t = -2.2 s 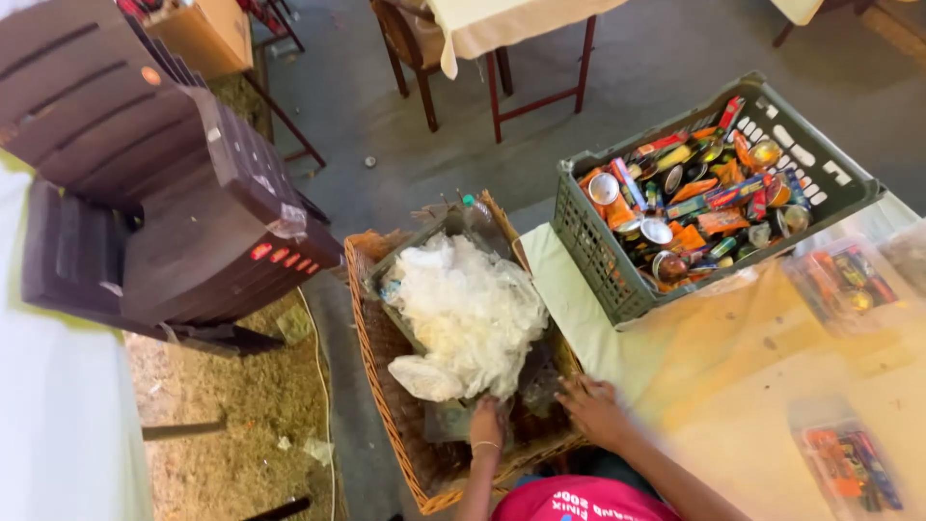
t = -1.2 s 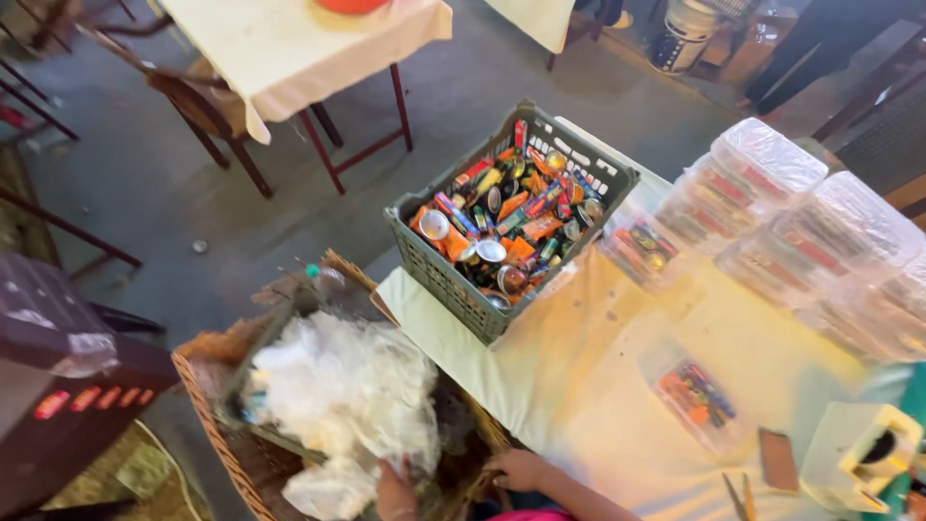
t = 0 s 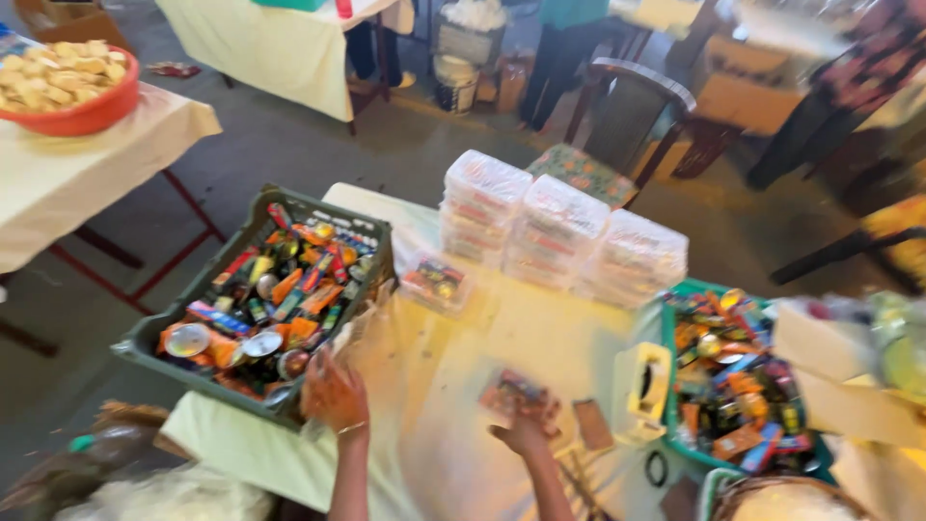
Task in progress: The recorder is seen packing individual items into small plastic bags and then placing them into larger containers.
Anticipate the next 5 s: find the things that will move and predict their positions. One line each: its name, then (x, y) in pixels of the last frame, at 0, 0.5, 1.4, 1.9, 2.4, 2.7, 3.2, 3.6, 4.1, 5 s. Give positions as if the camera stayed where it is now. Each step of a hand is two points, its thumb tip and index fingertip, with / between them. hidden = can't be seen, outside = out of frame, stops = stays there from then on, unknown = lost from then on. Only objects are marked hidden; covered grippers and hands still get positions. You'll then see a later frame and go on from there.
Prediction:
clear plastic wrapping sheet: (342, 373) (422, 397) (449, 404) (447, 415) (466, 429) (452, 417) (452, 417) (452, 417) (446, 396) (498, 398)
small clear box of colorful items: (521, 398) (543, 343) (539, 348) (539, 348) (539, 348) (536, 347) (480, 352) (451, 398) (492, 388) (492, 388)
left hand: (348, 357)/(329, 344) (472, 424)/(487, 414) (461, 400)/(477, 377) (452, 379)/(464, 356) (480, 398)/(473, 371) (504, 440)/(501, 407) (506, 445)/(503, 414) (472, 494)/(482, 484) (408, 381)/(408, 368) (475, 426)/(484, 370)
right hand: (493, 421)/(516, 385) (509, 358)/(536, 334) (474, 418)/(484, 388) (477, 425)/(488, 394) (510, 406)/(526, 382) (533, 371)/(577, 346) (505, 373)/(507, 347) (487, 420)/(467, 402) (480, 365)/(493, 345) (487, 469)/(475, 414)

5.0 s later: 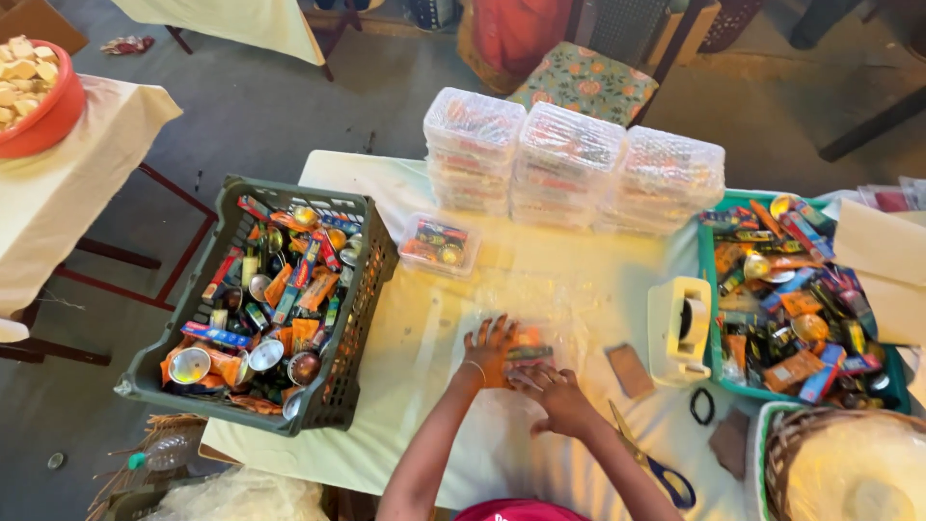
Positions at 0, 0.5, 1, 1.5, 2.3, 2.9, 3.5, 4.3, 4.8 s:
clear plastic wrapping sheet: (532, 352) (535, 348) (525, 345) (525, 345) (525, 345) (525, 345) (534, 335) stops
left hand: (514, 381)/(514, 324) (515, 373)/(517, 316) (501, 402)/(478, 366) (496, 403)/(470, 371) (489, 426)/(504, 392) (463, 220)/(458, 198) (491, 358)/(495, 351) (476, 361)/(476, 357) (504, 362)/(512, 344)
right hand: (532, 428)/(512, 375) (551, 417)/(540, 405) (521, 378)/(518, 344) (518, 374)/(518, 330) (524, 379)/(517, 338) (525, 419)/(524, 393) (548, 395)/(544, 379) (561, 403)/(572, 393) (572, 352)/(575, 367)

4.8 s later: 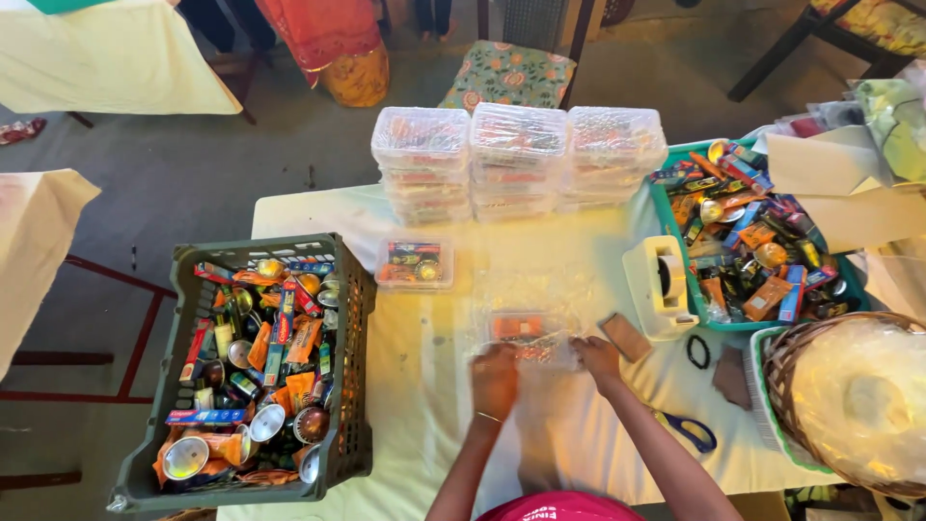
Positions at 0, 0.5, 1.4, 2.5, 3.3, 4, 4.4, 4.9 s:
left hand: (511, 367)/(515, 347) (524, 360)/(531, 351) (518, 342)/(523, 311) (525, 366)/(525, 342) stops
right hand: (572, 339)/(577, 353) (541, 307)/(531, 275) (541, 334)/(535, 334) (565, 367)/(542, 349) (688, 293)/(688, 296) (686, 312)/(685, 312) (683, 323)/(682, 322) (693, 327)/(698, 329)

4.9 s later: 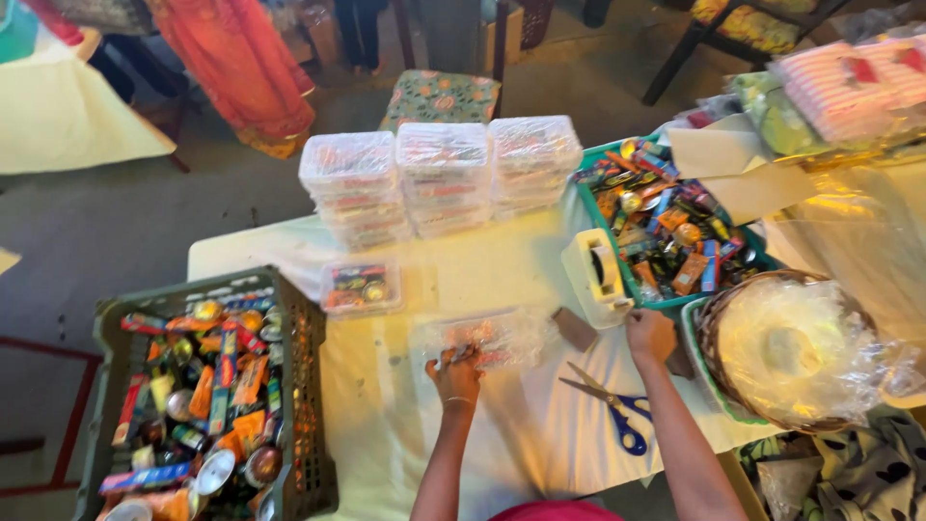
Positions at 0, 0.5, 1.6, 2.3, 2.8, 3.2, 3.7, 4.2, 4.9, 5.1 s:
left hand: (477, 372)/(478, 350) (479, 374)/(479, 353) (478, 376)/(477, 353) (475, 360)/(450, 362) (481, 355)/(457, 333) (456, 354)/(457, 325) (466, 335)/(461, 327) (468, 330)/(465, 324) (464, 335)/(463, 328) (461, 335)/(458, 328)
right hand: (630, 314)/(634, 315) (497, 347)/(499, 332) (489, 357)/(487, 336) (497, 366)/(508, 358) (495, 341)/(492, 318) (492, 330)/(492, 316) (491, 329)/(493, 317) (486, 334)/(495, 317) (477, 347)/(486, 318) (474, 337)/(487, 322)

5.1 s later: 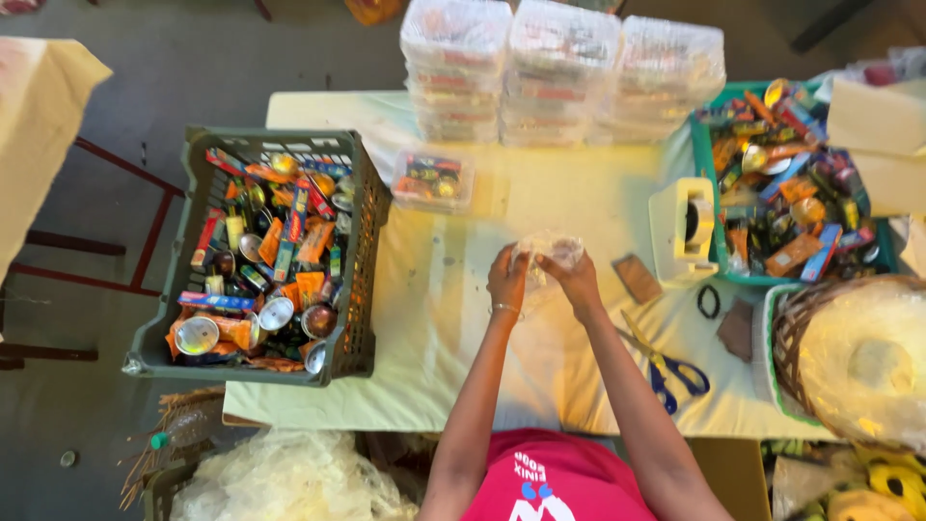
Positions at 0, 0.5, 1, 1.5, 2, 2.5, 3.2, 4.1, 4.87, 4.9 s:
clear plastic wrapping sheet: (548, 258) (542, 267) (541, 264) (553, 265) (553, 270) (550, 264) (534, 282) (544, 278) stops
small clear box of colorful items: (546, 262) (538, 274) (540, 270) (551, 272) (550, 277) (548, 270) (530, 290) (539, 285) stops
left hand: (524, 254)/(521, 246) (506, 245)/(511, 244) (527, 259)/(514, 249) (528, 264)/(530, 246) (546, 285)/(531, 252) (544, 278)/(528, 251) (536, 279)/(529, 257) (538, 274)/(537, 266) (544, 282)/(545, 259) (543, 285)/(544, 259)
right hand: (538, 259)/(554, 248) (541, 259)/(554, 260) (539, 259)/(549, 258) (541, 263)/(550, 262) (547, 267)/(552, 259) (555, 270)/(569, 254) (545, 277)/(545, 266) (555, 273)/(547, 259) (556, 268)/(553, 253) (557, 266)/(552, 253)

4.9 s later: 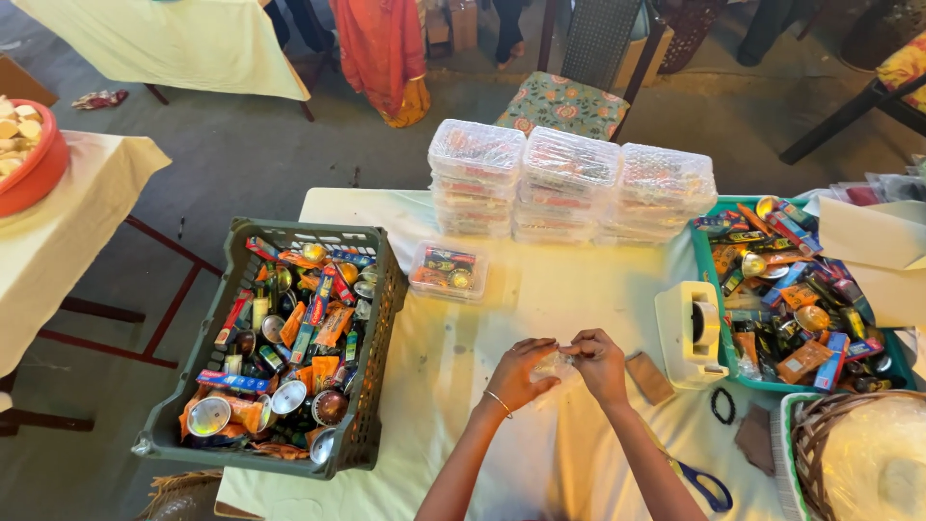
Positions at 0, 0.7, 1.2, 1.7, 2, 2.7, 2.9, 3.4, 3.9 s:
right hand: (567, 355)/(562, 341) (617, 372)/(592, 351) (706, 357)/(714, 355) (707, 352)/(708, 356) (705, 360)/(704, 363) (697, 373)/(698, 374) (695, 372)/(700, 374) (698, 366)/(709, 367) (697, 366)/(709, 366)

